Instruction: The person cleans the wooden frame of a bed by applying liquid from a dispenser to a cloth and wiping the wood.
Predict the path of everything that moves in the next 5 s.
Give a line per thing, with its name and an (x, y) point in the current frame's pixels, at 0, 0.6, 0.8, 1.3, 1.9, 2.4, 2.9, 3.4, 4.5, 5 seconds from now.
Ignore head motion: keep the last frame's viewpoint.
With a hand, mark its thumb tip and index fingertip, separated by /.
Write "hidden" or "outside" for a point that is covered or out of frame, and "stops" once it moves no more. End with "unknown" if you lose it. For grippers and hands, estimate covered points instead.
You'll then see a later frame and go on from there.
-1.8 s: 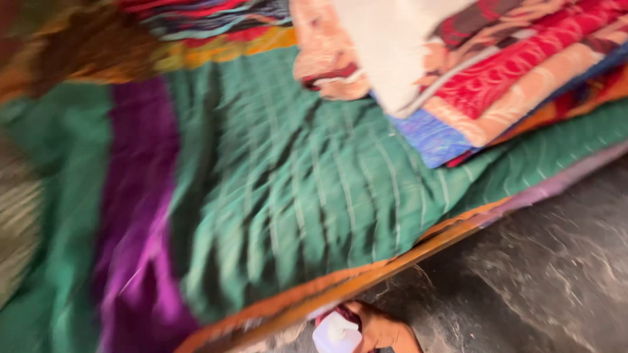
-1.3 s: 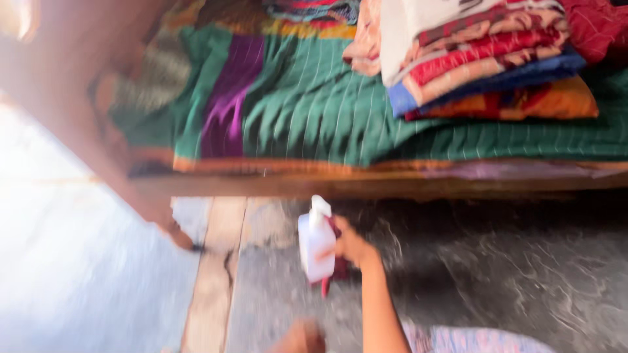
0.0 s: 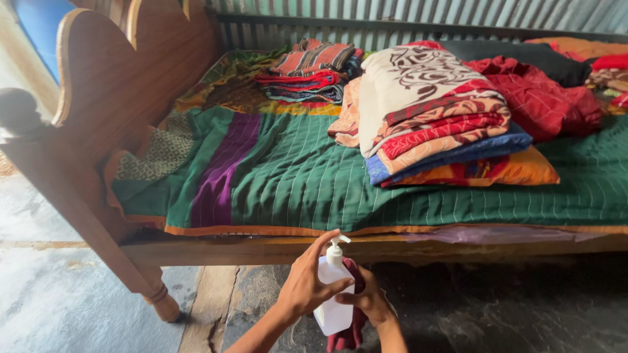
white pump dispenser bottle: (334, 294) (300, 293) (301, 291) (291, 283) (292, 284) (270, 293) (286, 295) (295, 293) (305, 295) (310, 297)
maroon cleaning cloth: (352, 312) (315, 320) (312, 317) (315, 298) (311, 308) (327, 294) (345, 294) (352, 291) (369, 281) (376, 283)
left hand: (351, 287)/(339, 233) (317, 274)/(298, 228) (313, 277)/(293, 229) (291, 240)/(291, 236) (308, 282)/(288, 225) (292, 286)/(283, 228) (302, 285)/(294, 228) (310, 284)/(301, 227) (323, 288)/(318, 230) (332, 288)/(328, 233)
right hand: (333, 302)/(332, 264) (303, 296)/(305, 265) (307, 297)/(306, 265) (295, 296)/(301, 256) (298, 284)/(304, 255) (321, 288)/(325, 257) (343, 279)/(346, 259) (349, 278)/(353, 259) (376, 269)/(386, 253) (384, 273)/(392, 253)

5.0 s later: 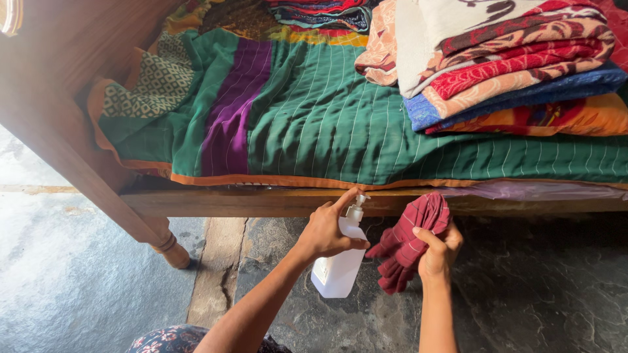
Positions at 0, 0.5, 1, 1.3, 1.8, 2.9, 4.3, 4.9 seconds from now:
white pump dispenser bottle: (339, 257) (341, 254) (337, 249) (297, 219) (275, 213) (295, 75) (291, 84) (289, 84)
maroon cleaning cloth: (409, 241) (409, 241) (406, 236) (374, 220) (338, 239) (377, 236) (378, 237) (389, 233)
left hand: (364, 248)/(357, 189) (368, 246)/(363, 187) (363, 239)/(351, 176) (316, 222)/(310, 157) (288, 201)/(281, 137) (311, 102)/(275, 56) (313, 112)/(273, 77) (312, 113)/(271, 76)
right hand: (418, 230)/(428, 210) (421, 231)/(433, 208) (415, 226)/(421, 210) (379, 208)/(385, 194) (295, 217)/(301, 195) (408, 208)/(421, 188) (351, 223)/(365, 202) (406, 221)/(444, 198)

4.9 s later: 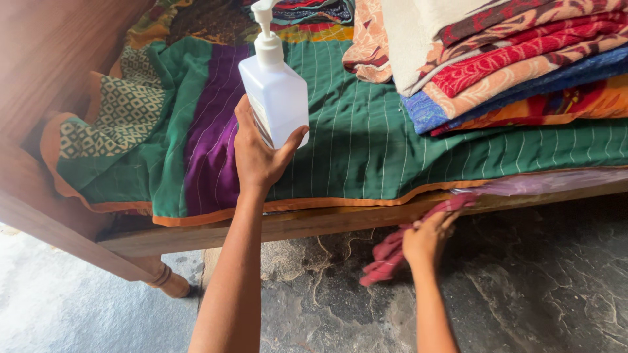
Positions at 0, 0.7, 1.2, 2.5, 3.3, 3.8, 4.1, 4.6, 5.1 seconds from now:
white pump dispenser bottle: (275, 98) (274, 97) (271, 98) (278, 69) (332, 138) (348, 319) (336, 321) stops
maroon cleaning cloth: (400, 243) (413, 244) (327, 264) (428, 236) (423, 244) (407, 255) (418, 246) (407, 253) (361, 267)
left hand: (305, 128)/(252, 91) (302, 124)/(251, 90) (300, 126)/(250, 90) (310, 116)/(253, 79) (352, 164)/(314, 114) (353, 342)/(335, 302) (308, 292)/(317, 285) (365, 187)/(381, 144) (340, 204)/(374, 148)
right hand: (417, 228)/(457, 200) (430, 219)/(434, 193) (354, 245)/(348, 210) (436, 222)/(444, 191) (436, 219)/(447, 187) (432, 222)/(441, 189) (431, 221)/(441, 189) (428, 226)/(441, 191) (377, 236)/(377, 198)

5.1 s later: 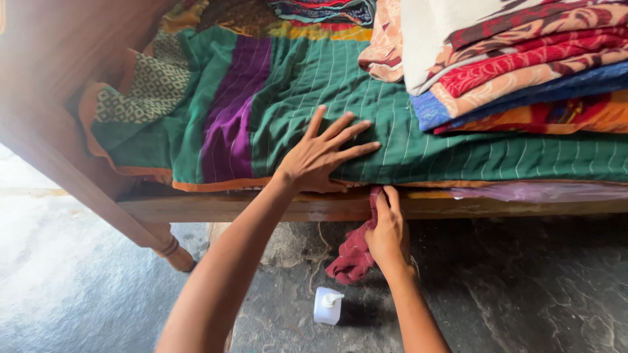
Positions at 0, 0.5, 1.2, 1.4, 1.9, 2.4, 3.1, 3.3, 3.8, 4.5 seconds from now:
maroon cleaning cloth: (355, 251) (374, 236) (321, 246) (383, 243) (366, 248) (381, 241) (325, 258) (344, 232) (439, 249) (325, 248)
left hand: (341, 190)/(377, 139) (314, 186)/(339, 137) (312, 186)/(339, 137) (313, 187)/(340, 134) (304, 185)/(343, 131) (299, 186)/(341, 133) (301, 184)/(338, 135) (300, 184)/(338, 134) (299, 182)/(338, 131) (302, 183)/(334, 130)
right hand: (374, 224)/(377, 188) (379, 229)/(377, 193) (349, 224)/(335, 200) (390, 229)/(384, 196) (396, 227)/(394, 187) (334, 237)/(319, 202) (327, 229)/(305, 197) (366, 228)/(348, 204) (437, 235)/(440, 196) (354, 235)/(341, 197)

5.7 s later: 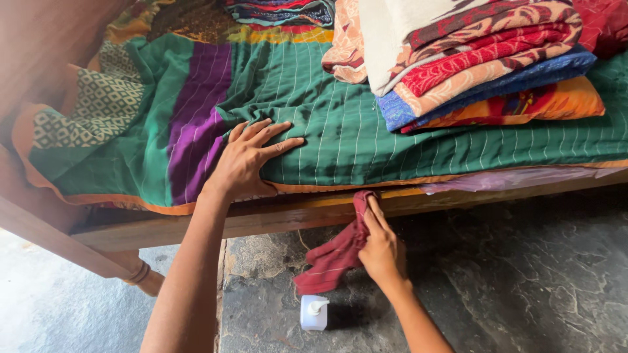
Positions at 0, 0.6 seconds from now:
maroon cleaning cloth: (337, 252) (446, 258)
right hand: (370, 241)/(363, 202) (456, 261)/(475, 234)

